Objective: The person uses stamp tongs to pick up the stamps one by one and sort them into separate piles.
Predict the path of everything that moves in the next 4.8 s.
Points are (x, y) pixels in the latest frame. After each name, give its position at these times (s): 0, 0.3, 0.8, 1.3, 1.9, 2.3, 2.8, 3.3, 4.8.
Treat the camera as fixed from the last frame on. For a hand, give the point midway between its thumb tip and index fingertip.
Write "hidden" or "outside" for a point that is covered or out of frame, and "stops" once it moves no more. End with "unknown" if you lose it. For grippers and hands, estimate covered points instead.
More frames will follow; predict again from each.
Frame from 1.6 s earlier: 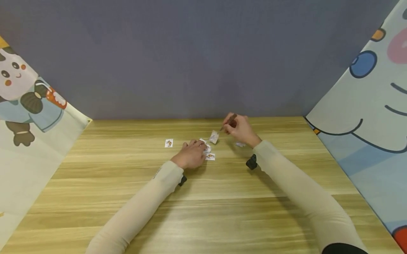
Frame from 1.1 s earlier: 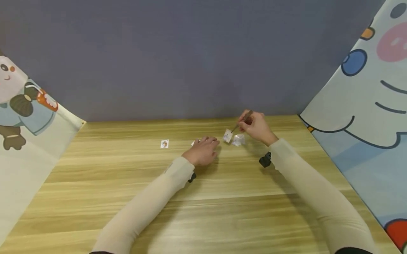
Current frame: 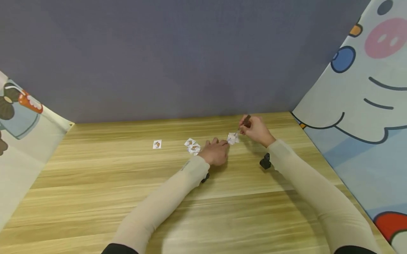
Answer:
metal stamp tongs: (244, 124) (243, 126) (243, 123) (233, 122) (213, 132) (205, 134) stops
left hand: (231, 150) (231, 150) (225, 148) (206, 145) (192, 150) (193, 153) stops
right hand: (242, 128) (241, 128) (241, 126) (229, 126) (212, 134) (204, 136) stops

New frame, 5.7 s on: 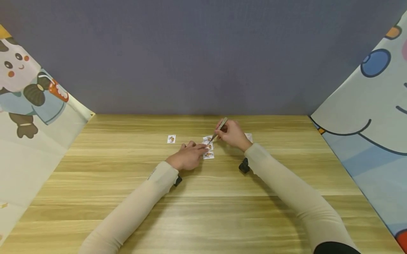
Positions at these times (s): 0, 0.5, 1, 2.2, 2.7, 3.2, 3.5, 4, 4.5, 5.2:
metal stamp tongs: (218, 131) (219, 130) (223, 123) (190, 120) (188, 123) (193, 120) (190, 122) (184, 117) (176, 124) (193, 118)
white stamp with orange figure: (209, 147) (210, 145) (212, 137) (182, 138) (181, 138) (183, 138) (183, 138) (175, 134) (170, 140) (170, 137)
left hand: (208, 153) (208, 154) (208, 153) (177, 142) (178, 145) (182, 146) (183, 146) (171, 138) (172, 146) (174, 143)
right hand: (217, 132) (218, 131) (222, 123) (188, 120) (187, 123) (190, 122) (188, 122) (182, 118) (175, 125) (191, 118)

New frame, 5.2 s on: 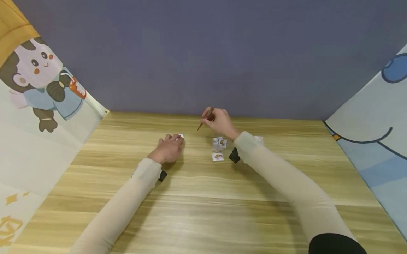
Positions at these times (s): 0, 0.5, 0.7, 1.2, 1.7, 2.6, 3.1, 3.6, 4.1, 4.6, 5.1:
metal stamp tongs: (205, 120) (232, 124) (235, 125) (234, 130) (233, 127) (223, 119) (210, 118) (198, 122) (187, 128) (192, 125) (218, 123)
white stamp with orange figure: (223, 143) (223, 143) (223, 143) (223, 143) (224, 140) (211, 131) (198, 130) (187, 134) (179, 140) stops
left hand: (185, 144) (208, 146) (216, 149) (221, 151) (220, 150) (198, 144) (187, 142) (177, 142) (178, 147) (179, 146) (195, 144)
right hand: (203, 120) (230, 127) (233, 130) (234, 130) (232, 128) (221, 120) (208, 120) (196, 122) (185, 128) (191, 126) (217, 125)

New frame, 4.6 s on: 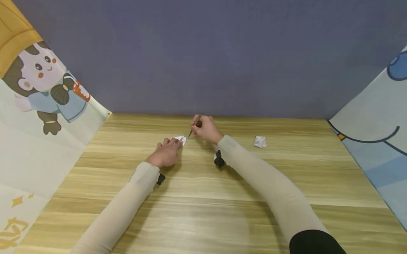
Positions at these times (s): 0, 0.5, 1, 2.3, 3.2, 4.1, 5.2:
metal stamp tongs: (194, 126) (220, 124) (233, 136) (231, 140) (228, 141) (219, 118) (190, 128)
white stamp with orange figure: (220, 159) (220, 159) (220, 159) (220, 159) (219, 159) (206, 132) (182, 142)
left hand: (180, 148) (197, 146) (214, 155) (216, 165) (214, 166) (197, 141) (182, 148)
right hand: (192, 127) (219, 126) (231, 139) (229, 142) (227, 143) (217, 118) (189, 128)

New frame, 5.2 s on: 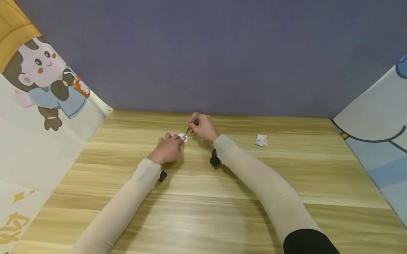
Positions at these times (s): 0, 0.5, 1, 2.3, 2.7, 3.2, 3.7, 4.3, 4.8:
metal stamp tongs: (191, 125) (197, 121) (224, 120) (227, 125) (230, 122) (232, 118) (239, 120) (236, 128) (234, 127)
left hand: (183, 145) (183, 144) (204, 142) (218, 151) (219, 151) (214, 148) (219, 146) (222, 145) (224, 148)
right hand: (190, 125) (196, 122) (223, 120) (226, 126) (229, 123) (231, 118) (239, 121) (236, 129) (233, 127)

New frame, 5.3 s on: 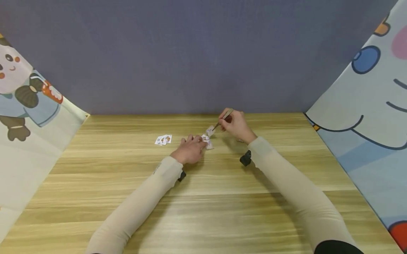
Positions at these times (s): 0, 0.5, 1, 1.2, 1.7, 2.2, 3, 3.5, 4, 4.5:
metal stamp tongs: (222, 120) (246, 117) (249, 120) (249, 121) (252, 122) (246, 119) (221, 124) (216, 128) (222, 131) (220, 129)
pale lilac stamp: (211, 131) (235, 133) (242, 135) (243, 136) (240, 137) (240, 137) (240, 137) hidden hidden hidden
left hand: (207, 148) (222, 144) (236, 147) (239, 148) (239, 147) (225, 142) (204, 145) (205, 149) stops
right hand: (221, 121) (245, 118) (249, 121) (249, 122) (252, 123) (246, 119) (220, 125) (215, 129) (222, 131) (219, 130)

